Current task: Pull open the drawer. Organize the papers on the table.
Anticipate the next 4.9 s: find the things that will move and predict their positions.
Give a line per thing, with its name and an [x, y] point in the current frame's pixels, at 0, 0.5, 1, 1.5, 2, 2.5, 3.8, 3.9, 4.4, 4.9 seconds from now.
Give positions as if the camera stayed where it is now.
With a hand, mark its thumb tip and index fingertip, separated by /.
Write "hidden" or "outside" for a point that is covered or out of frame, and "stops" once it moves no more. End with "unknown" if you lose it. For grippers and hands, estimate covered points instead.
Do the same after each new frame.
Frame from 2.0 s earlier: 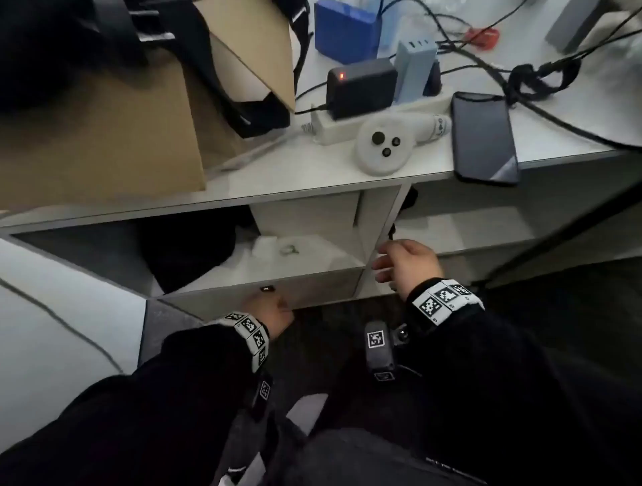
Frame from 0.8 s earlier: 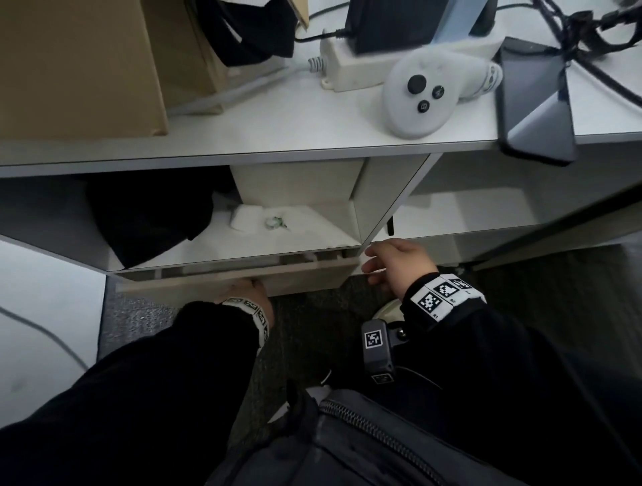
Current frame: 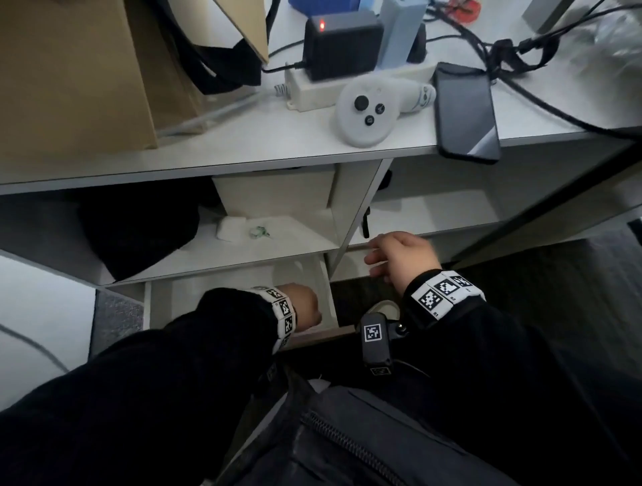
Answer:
left hand: [316, 313]/[302, 318] [566, 258]/[567, 262] unknown
right hand: [380, 240]/[368, 246] [627, 242]/[606, 256] unknown

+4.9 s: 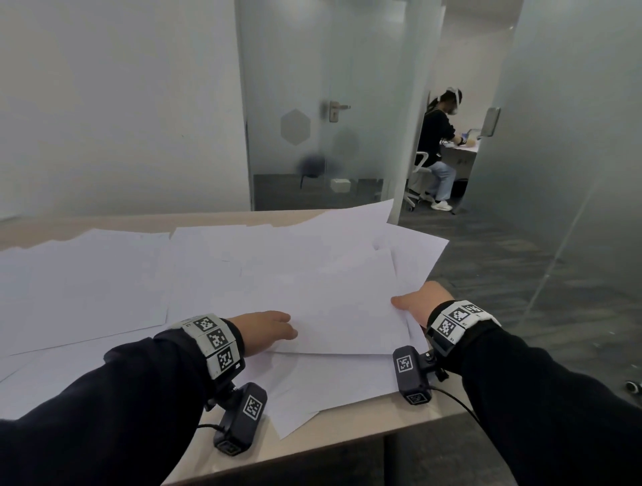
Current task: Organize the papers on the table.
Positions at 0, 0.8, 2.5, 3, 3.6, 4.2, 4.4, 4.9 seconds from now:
stack of white paper: [346, 286] [408, 267] [190, 322] [185, 322] [226, 288] [197, 294] [187, 288] [205, 225]
left hand: [294, 332]/[289, 316] [259, 331]/[253, 324] [131, 347]/[121, 339] [128, 340]/[100, 334] [150, 320]/[149, 324] [147, 326]/[140, 312] [137, 313]/[123, 272] [149, 246]/[144, 238]
right hand: [395, 300]/[403, 297] [435, 287]/[437, 294] [275, 280]/[274, 297] [273, 306]/[269, 307] [278, 298]/[275, 289] [278, 270]/[258, 291] [281, 262]/[277, 271] [260, 257]/[263, 241]

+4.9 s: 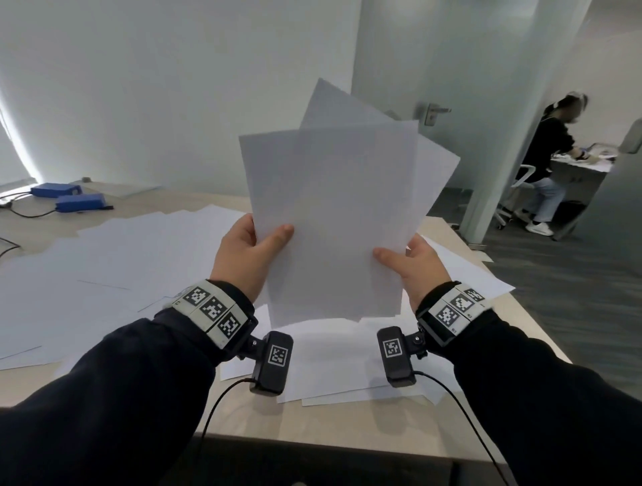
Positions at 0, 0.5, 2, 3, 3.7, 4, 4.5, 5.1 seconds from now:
stack of white paper: [333, 215] [332, 240] [457, 268] [424, 278] [476, 261] [504, 269] [374, 278] [337, 295]
white paper sheet: hidden hidden hidden [341, 278] [361, 305] [332, 267] hidden hidden
left hand: [290, 228]/[283, 220] [305, 250]/[291, 230] [315, 322]/[311, 320] [351, 332]/[332, 295] [330, 295]/[321, 288] [286, 269]/[285, 273] [317, 280]/[314, 286] [315, 303]/[305, 301]
right hand: [375, 253]/[379, 238] [372, 251]/[379, 231] [484, 307]/[477, 301] [463, 318]/[459, 317] [485, 307]/[483, 296] [500, 305]/[510, 299] [413, 298]/[413, 302] [425, 292]/[424, 311]

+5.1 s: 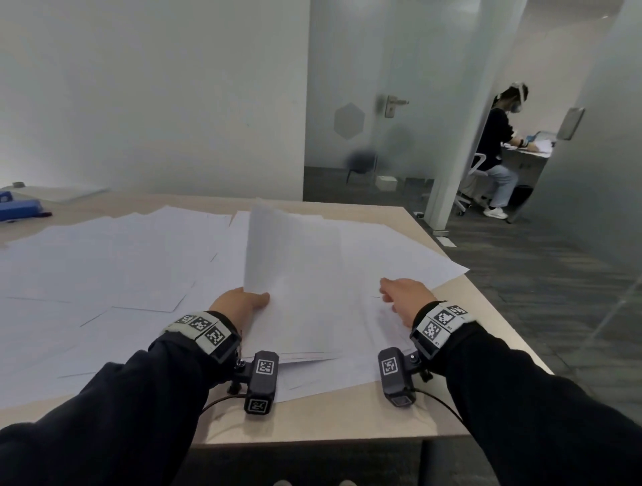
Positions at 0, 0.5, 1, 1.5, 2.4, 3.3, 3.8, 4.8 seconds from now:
stack of white paper: [299, 291] [296, 297] [301, 299] [323, 269] [349, 231] [358, 257] [341, 254] [343, 254]
white paper sheet: [401, 259] [401, 259] [401, 259] [401, 259] [401, 259] [401, 259] [401, 259] [411, 244]
left hand: [276, 300]/[267, 299] [260, 307]/[256, 308] [268, 309]/[265, 307] [275, 281]/[251, 267] [292, 230]/[302, 231] [322, 289]/[322, 287] [326, 276]/[326, 271] [328, 278]/[331, 271]
right hand: [384, 280]/[383, 299] [374, 290]/[380, 301] [354, 299]/[363, 303] [368, 289]/[361, 275] [384, 243]/[380, 238] [387, 268]/[386, 271] [431, 273]/[425, 270] [436, 274]/[476, 257]

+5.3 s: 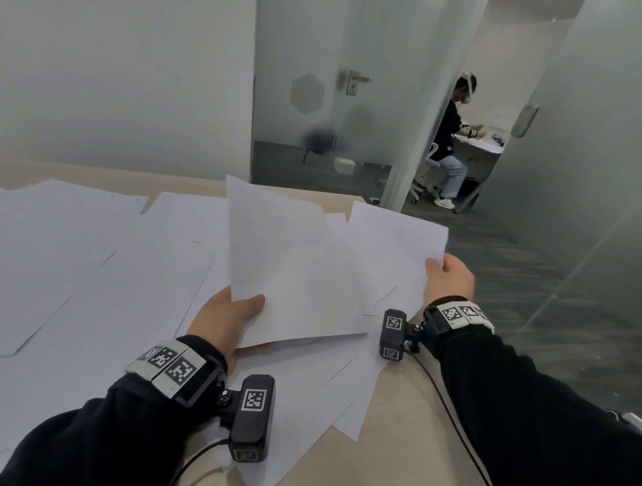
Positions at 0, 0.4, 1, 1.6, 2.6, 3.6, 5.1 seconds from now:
stack of white paper: [291, 269] [289, 275] [290, 288] [267, 287] [281, 284] [259, 313] [267, 350]
white paper sheet: [393, 251] [299, 248] hidden hidden hidden hidden hidden
small bunch of white sheets: hidden hidden [309, 238] [308, 254] [333, 231] [418, 182] hidden
left hand: [263, 300]/[268, 288] [244, 281]/[258, 287] [250, 317]/[258, 286] [239, 313]/[233, 268] [236, 317]/[231, 269] [196, 356]/[191, 298] [163, 348]/[155, 335]
right hand: [433, 264]/[424, 270] [314, 282]/[297, 268] [349, 277]/[347, 286] [342, 291]/[373, 280] [403, 257]/[406, 267] [487, 242]/[474, 253] [358, 331]/[368, 335]

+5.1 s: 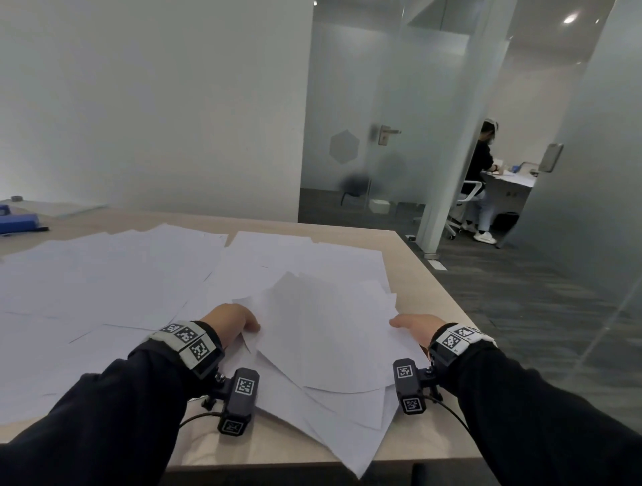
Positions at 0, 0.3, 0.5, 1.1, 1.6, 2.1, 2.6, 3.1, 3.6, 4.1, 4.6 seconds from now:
stack of white paper: [323, 339] [326, 341] [330, 344] [332, 353] [333, 348] [333, 330] [340, 340] [328, 333] [331, 268] [331, 260] [337, 242]
left hand: [255, 330]/[246, 324] [261, 331]/[254, 332] [264, 311]/[259, 326] [278, 337]/[284, 311] [287, 328]/[288, 330] [279, 341]/[286, 329] [282, 334]/[283, 322] [284, 348]/[285, 302] [279, 269]/[284, 240] [285, 271]/[288, 250] [289, 252]/[288, 230]
right hand: [392, 328]/[400, 333] [386, 329]/[393, 333] [408, 317]/[408, 317] [370, 335]/[380, 328] [378, 326]/[375, 321] [374, 320]/[377, 307] [392, 317]/[395, 319] [364, 311]/[368, 318] [376, 262]/[374, 253] [373, 278]/[372, 261] [373, 258]/[379, 238]

